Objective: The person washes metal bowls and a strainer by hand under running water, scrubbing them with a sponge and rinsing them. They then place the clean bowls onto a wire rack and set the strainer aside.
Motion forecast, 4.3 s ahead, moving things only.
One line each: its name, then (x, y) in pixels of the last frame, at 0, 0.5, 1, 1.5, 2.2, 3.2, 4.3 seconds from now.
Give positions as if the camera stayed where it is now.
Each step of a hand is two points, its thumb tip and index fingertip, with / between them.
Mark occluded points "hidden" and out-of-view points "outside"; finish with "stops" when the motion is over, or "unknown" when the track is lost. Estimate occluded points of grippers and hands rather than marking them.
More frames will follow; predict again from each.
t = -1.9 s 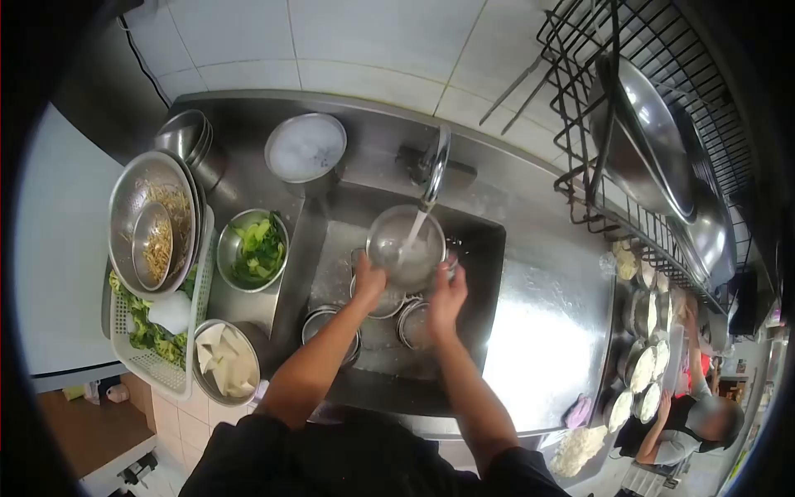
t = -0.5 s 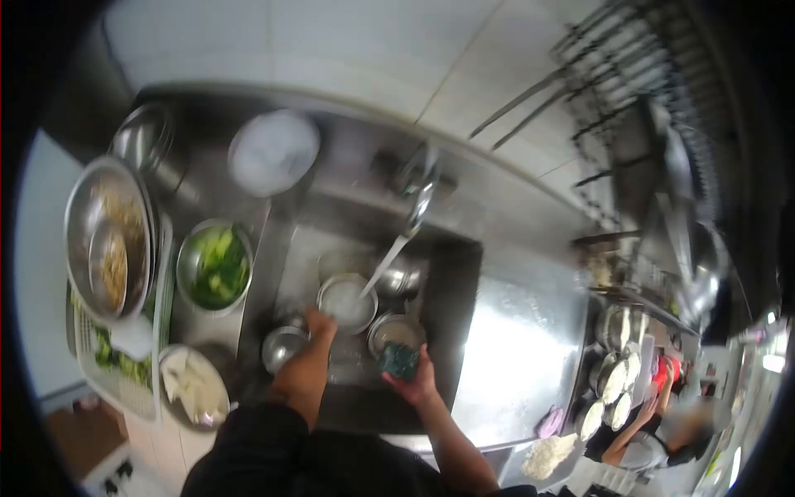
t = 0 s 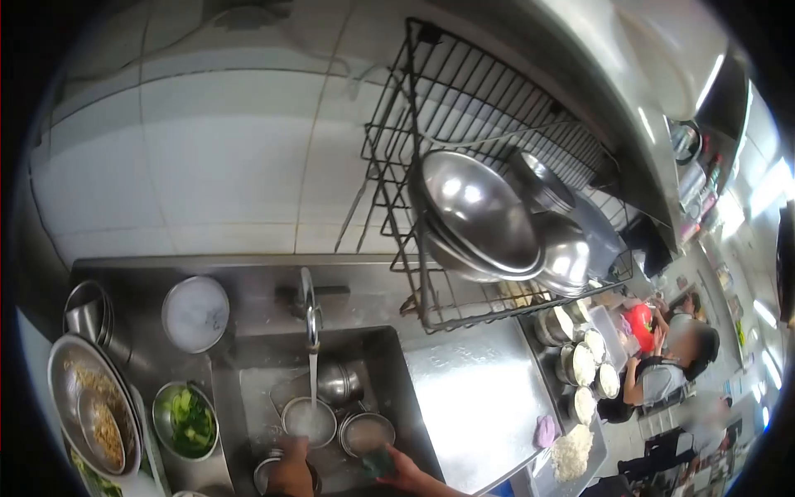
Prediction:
green scrubbing sponge: (378, 463) (310, 417) (318, 396) (329, 372) hidden (390, 477) (380, 467)
small steel bowl: (308, 422) (323, 399) (321, 371) (328, 402) (311, 426) (280, 481) (280, 481)
left hand: (307, 428)/(301, 428) (312, 379)/(312, 377) (309, 377)/(305, 367) (322, 418)/(328, 411) (285, 418)/(277, 411) (292, 428)/(272, 415) (297, 415)/(294, 405)
right hand: (391, 443)/(379, 451) (309, 422)/(299, 410) (327, 394)/(325, 383) (339, 381)/(335, 373) (328, 445)/(327, 439) (389, 470)/(391, 465) (380, 459)/(380, 454)

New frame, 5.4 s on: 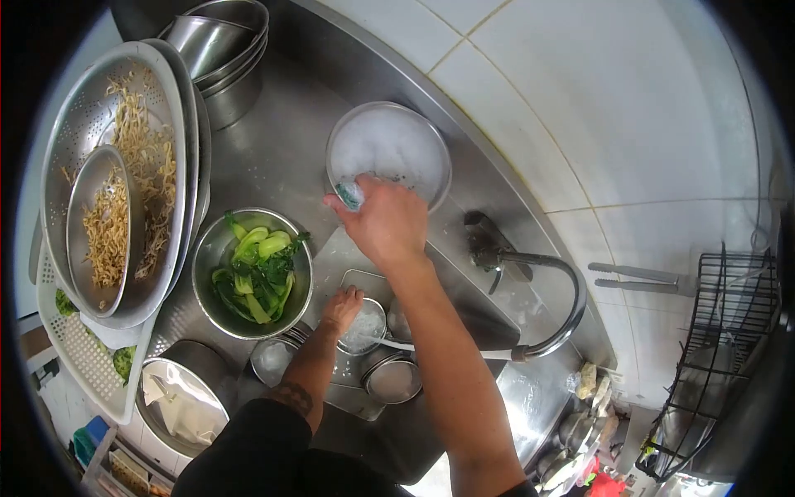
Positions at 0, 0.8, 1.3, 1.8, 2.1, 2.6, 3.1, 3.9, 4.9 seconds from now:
green scrubbing sponge: (352, 194) (422, 302) (435, 375) (442, 418) (355, 421) (396, 445) hidden hidden (382, 383)
small steel bowl: (361, 326) (390, 337) (427, 377) (387, 366) (339, 364) (279, 361) (279, 361) (279, 361) hidden
small steel bowl: hidden (356, 325) (356, 325) (356, 325) (356, 325) (356, 325) (414, 373) (401, 425) (284, 363)
left hand: (353, 304)/(355, 299) (390, 344)/(402, 332) (422, 406)/(415, 417) (383, 412)/(386, 402) (347, 379)/(335, 368) (339, 332)/(333, 329) (434, 369)/(434, 369) (401, 424)/(400, 406) (351, 345)/(345, 330)
right hand: (331, 203)/(362, 197) (435, 315)/(437, 289) (419, 403)/(424, 392) (435, 432)/(439, 422) (376, 404)/(364, 399) (417, 435)/(406, 429) (406, 393)/(413, 378) (448, 406)/(424, 404) (393, 376)/(390, 368)

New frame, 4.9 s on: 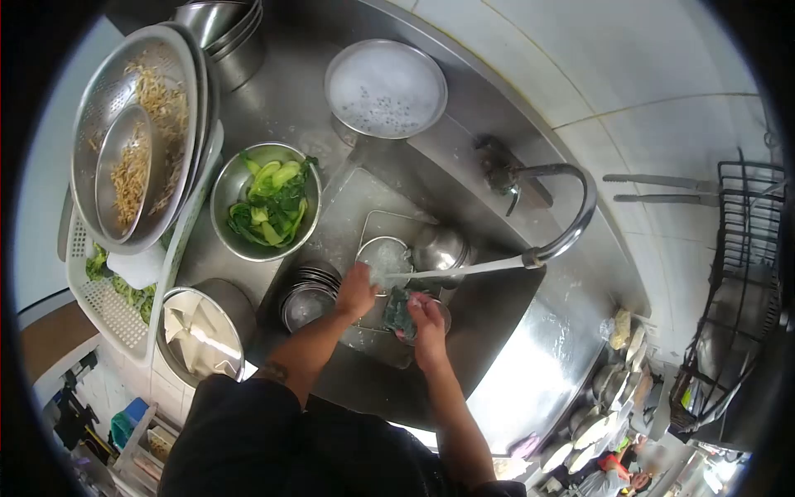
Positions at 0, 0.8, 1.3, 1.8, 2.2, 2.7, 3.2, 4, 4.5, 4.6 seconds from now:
green scrubbing sponge: (400, 312) (386, 117) (395, 301) (422, 392) (424, 379) (466, 339) hidden hidden (446, 295) (445, 294)
small steel bowl: (384, 262) (378, 258) (382, 253) (380, 285) (441, 297) (463, 293) (415, 301) (393, 336) (320, 320) (321, 321)
small steel bowl: hidden hidden hidden hidden hidden (476, 292) (476, 292) (476, 292) (469, 265) (467, 266)
left hand: (374, 282)/(368, 268) (397, 268)/(397, 264) (392, 259)/(393, 251) (387, 264)/(390, 254) (451, 291)/(464, 284) (466, 303)/(460, 307) (399, 279)/(396, 281) (390, 339)/(401, 342) (312, 310)/(298, 293) (343, 296)/(334, 278)
right hand: (411, 303)/(409, 297) (388, 131)/(383, 96) (399, 314)/(397, 294) (423, 402)/(430, 391) (426, 390)/(432, 379) (463, 355)/(472, 341) (429, 363)/(426, 350) (441, 338)/(425, 329) (459, 280)/(449, 277) (462, 281)/(452, 277)

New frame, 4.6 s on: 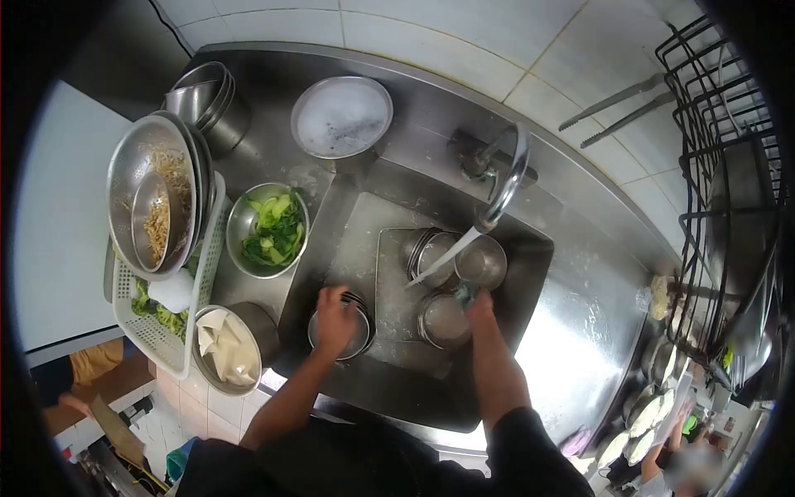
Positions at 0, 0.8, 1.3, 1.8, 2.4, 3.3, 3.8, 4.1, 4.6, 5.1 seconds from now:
green scrubbing sponge: (465, 294) (469, 283) (473, 271) (435, 315) (394, 360) (407, 307) (334, 137) (400, 355) (443, 332) (425, 338)
small steel bowl: (479, 262) (445, 305) (444, 288) (456, 316) (352, 325) (342, 330) stops
small steel bowl: (437, 258) (437, 258) (437, 258) (437, 258) (437, 258) (402, 265) (409, 295) (412, 330) (454, 370) (415, 334)
left hand: (353, 305)/(343, 289) (431, 282)/(430, 287) (427, 267)/(432, 265) (449, 316)/(454, 302) (347, 316)/(337, 311) (428, 270)/(438, 256) (387, 283)/(382, 272) (387, 316)/(388, 306) (435, 350)/(437, 348) (382, 347)/(384, 321)
right hand: (479, 279)/(469, 276) (417, 311)/(419, 301) (466, 270)/(477, 264) (496, 295)/(473, 289) (411, 340)/(400, 331) (424, 295)/(415, 284) (343, 151)/(334, 125) (398, 370)/(399, 364) (437, 355)/(438, 338) (482, 347)/(460, 331)

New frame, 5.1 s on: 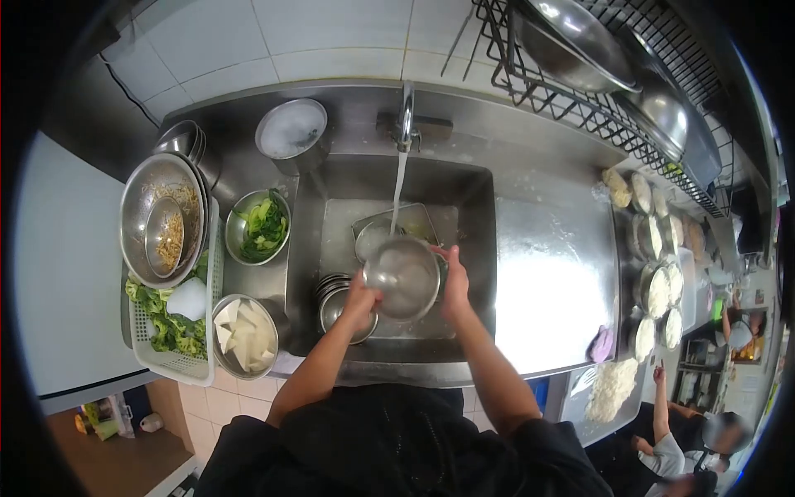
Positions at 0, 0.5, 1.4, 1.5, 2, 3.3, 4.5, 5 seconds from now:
green scrubbing sponge: (406, 267) (405, 288) (418, 241) (419, 238) hidden (422, 276) hidden (442, 237)
small steel bowl: (401, 278) (349, 309) (347, 311) (347, 311) (347, 311) hidden hidden hidden
small steel bowl: (379, 240) (379, 240) (410, 229) (410, 243) (424, 244) (344, 314) stops
small steel bowl: hidden hidden hidden hidden hidden (394, 248) (398, 228) (377, 235)
left hand: (375, 293)/(370, 273) (328, 300)/(316, 284) (405, 213)/(402, 225) (394, 215)/(397, 224) (399, 222)/(387, 237) (370, 246)/(366, 245) (405, 233)/(393, 248) (359, 243)/(361, 245)
right hand: (449, 248)/(430, 248) (415, 270)/(404, 274) (412, 239)/(405, 234) (421, 248)/(414, 238) (412, 283)/(408, 280) (426, 256)/(425, 260) (394, 268)/(395, 261) (432, 261)/(434, 253)

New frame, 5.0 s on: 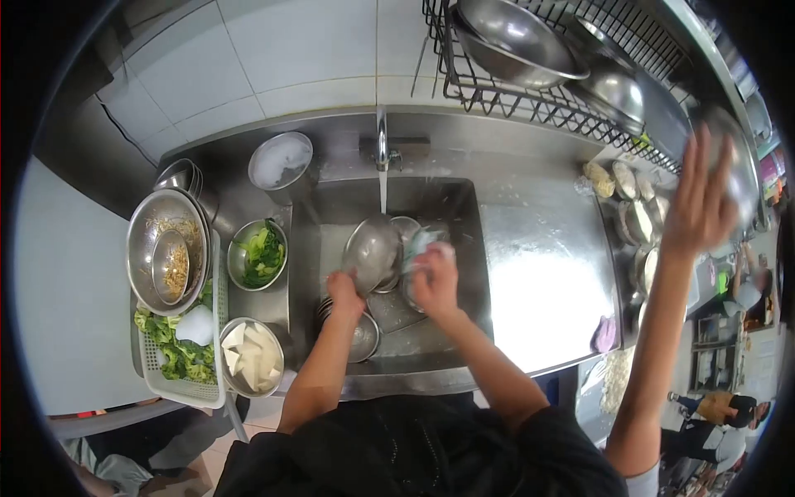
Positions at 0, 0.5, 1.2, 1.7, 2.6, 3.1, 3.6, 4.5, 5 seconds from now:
green scrubbing sponge: (426, 245) (382, 272) (451, 312) (432, 301) hidden hidden (413, 233) (390, 267) (388, 254)
small steel bowl: (371, 255) (379, 265) (350, 335) stops
small steel bowl: (404, 236) (404, 236) (404, 236) (378, 249) (401, 247) (408, 251) (383, 250) (368, 273) (403, 309)
left hand: (353, 261)/(355, 264) (390, 274)/(396, 273) (385, 251)/(377, 248) (387, 240)/(388, 235) (368, 232)/(369, 239) (376, 235)/(379, 233) (353, 250)/(355, 250) (385, 278)/(400, 276) (393, 302)/(402, 299)
right hand: (419, 268)/(419, 261) (391, 256)/(390, 251) (464, 291)/(446, 295) (443, 282)/(425, 284) (385, 258)/(379, 253) (385, 257)/(379, 251) (405, 261)/(396, 249) (402, 249)/(402, 253) (389, 240)/(394, 241)

